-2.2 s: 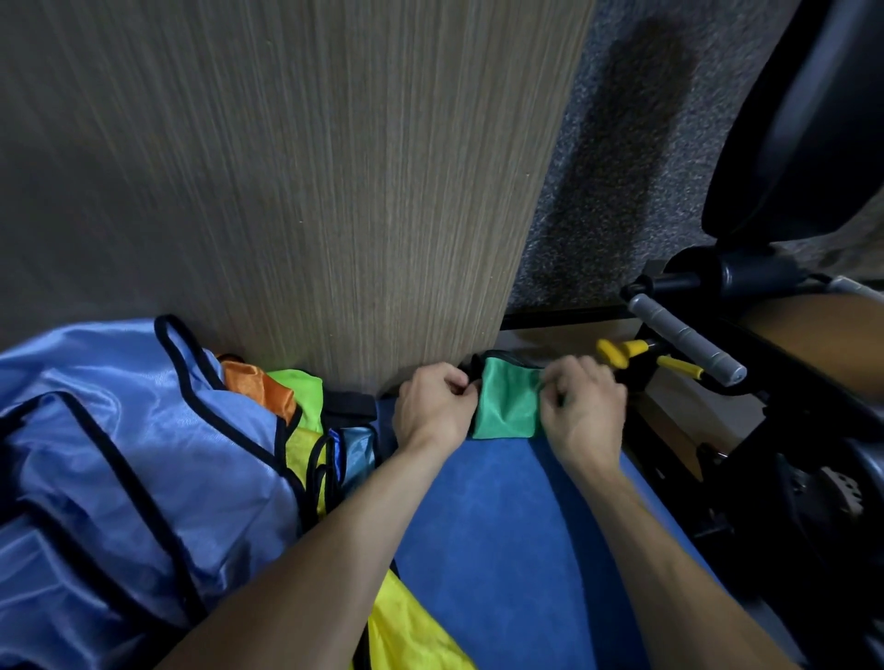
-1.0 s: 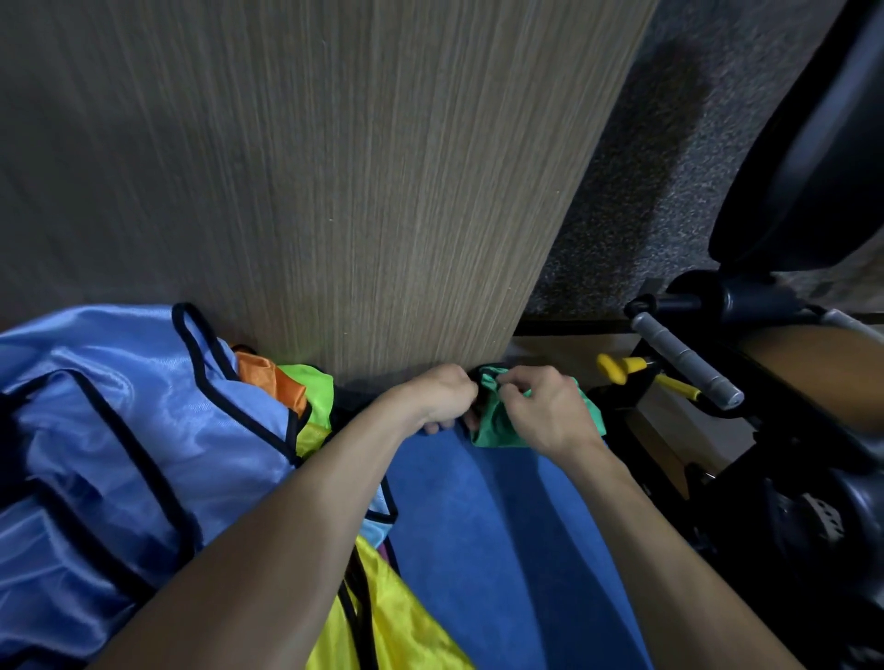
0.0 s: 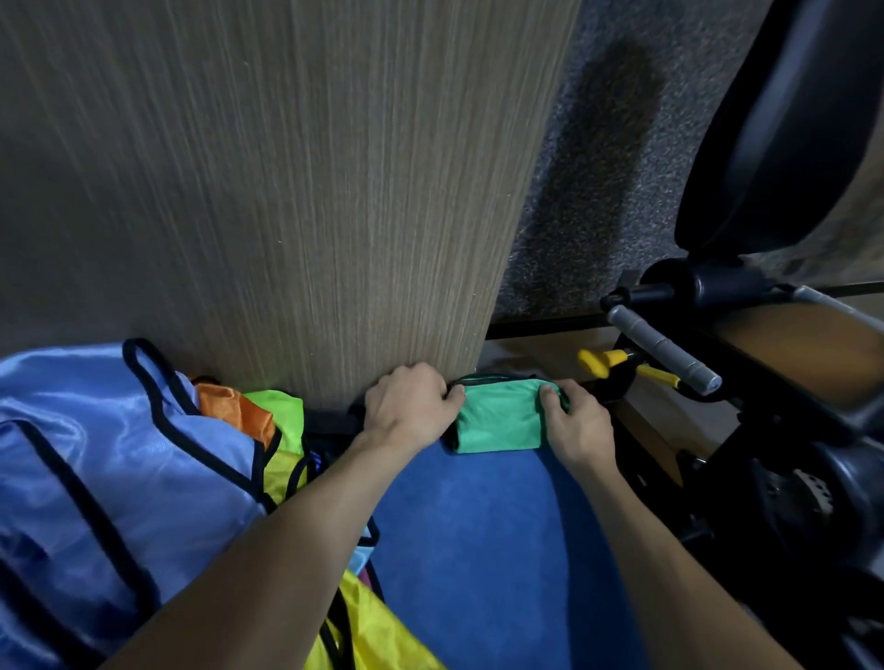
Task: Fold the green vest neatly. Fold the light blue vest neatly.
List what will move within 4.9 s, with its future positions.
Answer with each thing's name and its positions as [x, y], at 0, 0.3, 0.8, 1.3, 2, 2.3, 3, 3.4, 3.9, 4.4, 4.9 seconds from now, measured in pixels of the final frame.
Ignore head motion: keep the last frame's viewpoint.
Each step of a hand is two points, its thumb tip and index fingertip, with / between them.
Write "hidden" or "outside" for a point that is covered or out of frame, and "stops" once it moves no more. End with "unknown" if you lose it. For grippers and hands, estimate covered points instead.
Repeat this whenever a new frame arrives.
green vest: [506, 414] [505, 415] [511, 412] [521, 415] [498, 451] stops
light blue vest: [104, 490] [104, 490] [104, 490] [104, 490] [104, 490] [104, 490] [219, 550] [259, 568] [221, 602] [249, 568] [351, 533]
left hand: [458, 383]/[433, 415] [461, 384]/[447, 391] [457, 375]/[447, 406] [512, 378]/[507, 378] [416, 431]/[450, 407] outside outside outside outside outside outside
right hand: [549, 384]/[550, 388] [549, 384]/[547, 396] [545, 375]/[542, 392] [544, 375]/[545, 395] [506, 368]/[503, 373] [165, 620]/[237, 521] [111, 631]/[59, 610] [387, 514]/[357, 509] [337, 575]/[287, 658] outside/[229, 549] [547, 529]/[488, 477]

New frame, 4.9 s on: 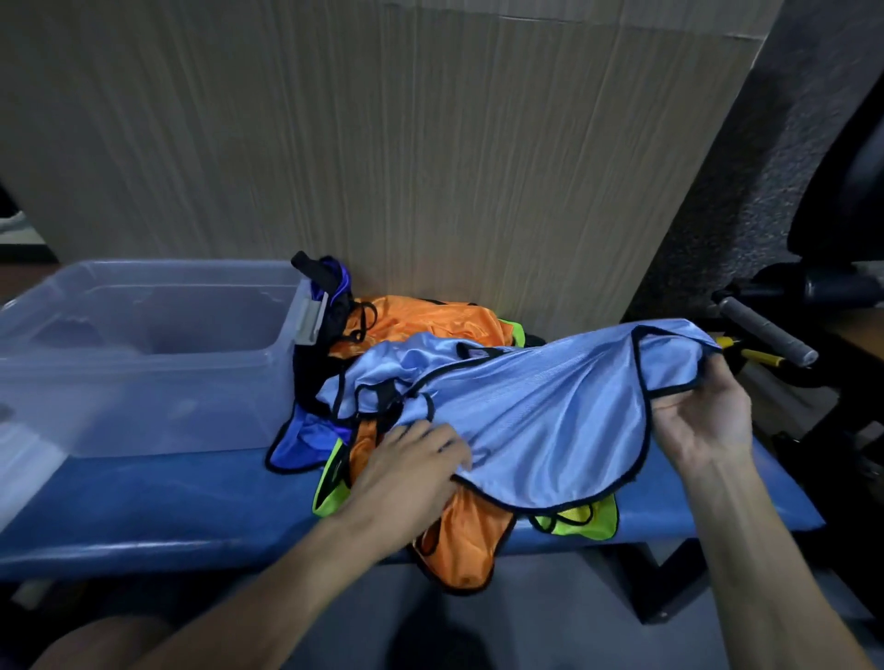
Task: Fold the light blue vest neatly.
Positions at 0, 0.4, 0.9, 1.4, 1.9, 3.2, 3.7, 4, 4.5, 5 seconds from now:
light blue vest: [532, 414] [491, 403] [522, 402] [526, 389] [492, 431] [486, 474] [483, 454] [486, 474] [486, 473] [485, 481]
left hand: [451, 482]/[468, 471] [489, 343]/[491, 360] [402, 421]/[425, 371] [439, 331]/[424, 352] [433, 368]/[437, 333] [460, 336]/[453, 389] [425, 346]/[434, 319] [430, 336]/[428, 317] [444, 396]/[450, 371] [444, 395]/[440, 412]
right hand: [699, 343]/[674, 322] [528, 374]/[529, 339] [611, 345]/[608, 349] [655, 342]/[640, 327] [571, 370]/[601, 393] [447, 365]/[455, 383] [492, 343]/[482, 315] [440, 388]/[438, 386] [458, 392]/[453, 389] [461, 416]/[477, 420]

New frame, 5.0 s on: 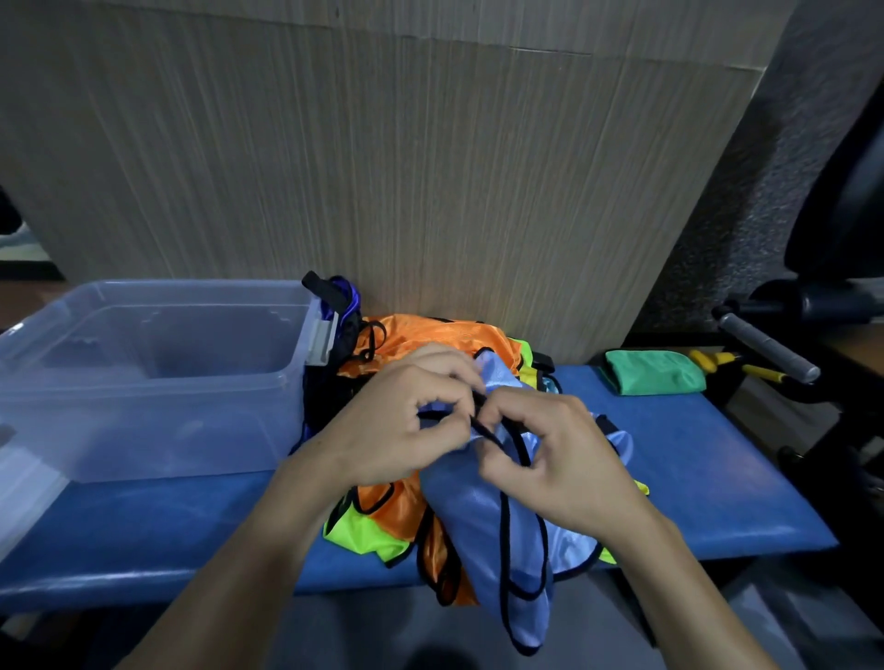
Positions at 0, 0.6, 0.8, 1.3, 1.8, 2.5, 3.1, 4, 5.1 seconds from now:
light blue vest: [500, 504] [513, 447] [554, 439] [520, 364] [386, 285] [403, 391] [484, 417] [479, 456] [430, 569]
left hand: [465, 419]/[461, 436] [395, 339]/[410, 349] [439, 405]/[418, 408] [400, 38]/[380, 146] outside outside/[204, 1] [203, 168]/[215, 170] [220, 212]/[229, 232] [436, 254]/[477, 268]
right hand: [482, 440]/[498, 445] [539, 400]/[571, 432] [560, 309]/[602, 354] [590, 182]/[655, 229] [840, 139]/[819, 169] [654, 282]/[711, 301] [806, 93]/[781, 127] [786, 206]/[757, 184] [429, 311]/[445, 250]

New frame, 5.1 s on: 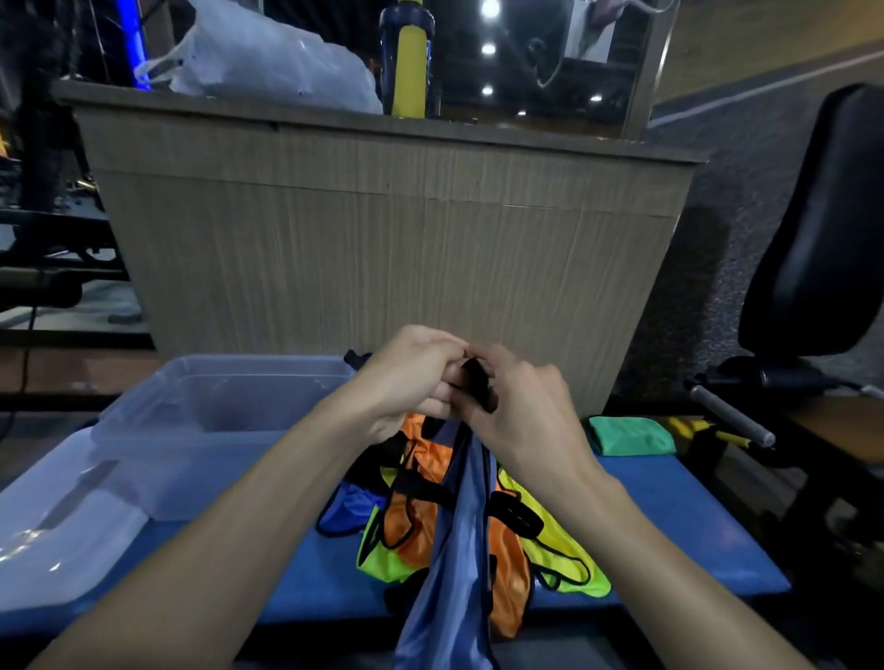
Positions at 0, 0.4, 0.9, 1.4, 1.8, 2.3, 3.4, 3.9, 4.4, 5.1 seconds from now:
light blue vest: [456, 553] [462, 527] [501, 495] [450, 494] [537, 513] [521, 539] [732, 555] [732, 508] [584, 449] [530, 490]
left hand: [459, 352]/[483, 362] [430, 348]/[454, 345] [446, 471]/[443, 436] [471, 282]/[451, 308] [512, 327]/[493, 330] [486, 328]/[459, 342] [665, 395]/[643, 393] [716, 396]/[732, 408] [456, 406]/[473, 409] [494, 493]/[495, 485]
right hand: [455, 387]/[464, 349] [519, 365]/[500, 331] [544, 338]/[520, 312] [575, 362]/[560, 353] [606, 329]/[583, 320] [605, 342]/[586, 339] [783, 438]/[792, 450] [827, 396]/[834, 408] [509, 357]/[515, 367] [557, 445]/[557, 439]

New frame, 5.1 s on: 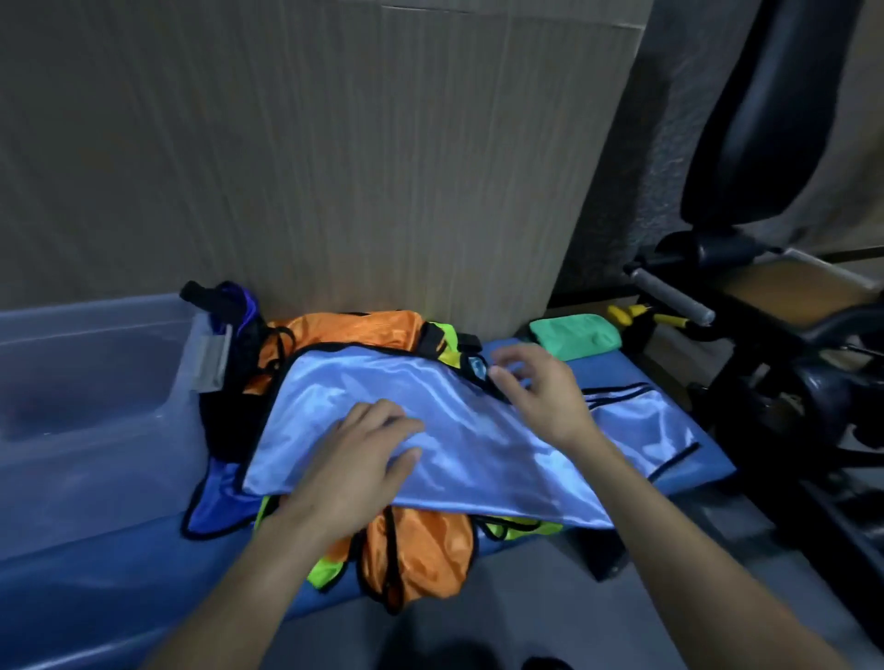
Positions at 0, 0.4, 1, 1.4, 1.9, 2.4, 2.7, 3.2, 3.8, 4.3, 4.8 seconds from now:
light blue vest: [463, 435] [467, 444] [461, 442] [462, 434] [456, 434] [440, 434] [442, 431] [440, 434] [456, 438] [462, 438] [407, 432]
left hand: [416, 451]/[420, 433] [457, 426]/[454, 409] [454, 425]/[444, 399] [441, 389]/[429, 362] [446, 394]/[443, 380] [643, 531]/[659, 509] [607, 491]/[625, 486] [646, 505]/[651, 500] [566, 448]/[558, 413] [417, 394]/[414, 387] [299, 349]/[319, 348]
right hand: [494, 371]/[493, 362] [652, 392]/[673, 415] [656, 381]/[661, 393] [655, 365]/[658, 370] [645, 380]/[664, 403] [656, 371]/[674, 395] [663, 369]/[674, 397] [662, 368]/[673, 393] [667, 370]/[678, 389] [544, 315]/[552, 336] [322, 353]/[329, 355]

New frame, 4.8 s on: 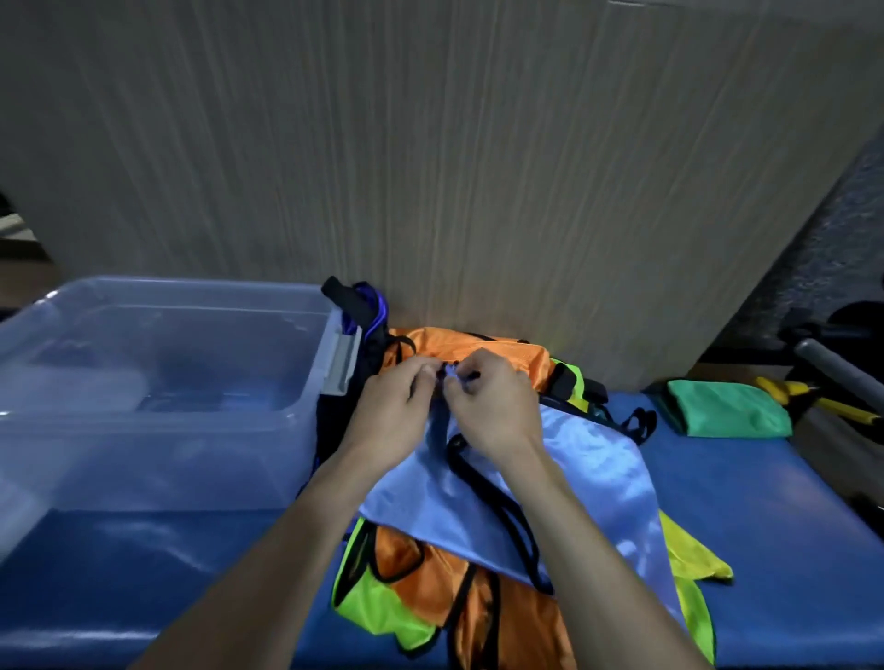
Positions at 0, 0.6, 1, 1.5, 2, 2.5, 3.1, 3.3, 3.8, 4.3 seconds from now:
light blue vest: [532, 490] [524, 493] [513, 483] [516, 482] [513, 485] [520, 494] [512, 489] [515, 487] [528, 481] [550, 492]
left hand: [425, 367]/[444, 369] [457, 387]/[450, 350] [433, 366]/[440, 343] [554, 496]/[561, 444] [546, 508]/[557, 444] [548, 462]/[546, 416] [570, 490]/[558, 413] [570, 489]/[557, 413] [587, 489]/[574, 420] [513, 414]/[519, 414]
right hand: [448, 376]/[454, 379] [587, 434]/[582, 414] [598, 453]/[613, 422] [611, 587]/[646, 567] [623, 600]/[642, 532] [664, 545]/[661, 540] [599, 481]/[649, 516] [605, 480]/[611, 497] [632, 494]/[614, 455] [594, 451]/[585, 406]

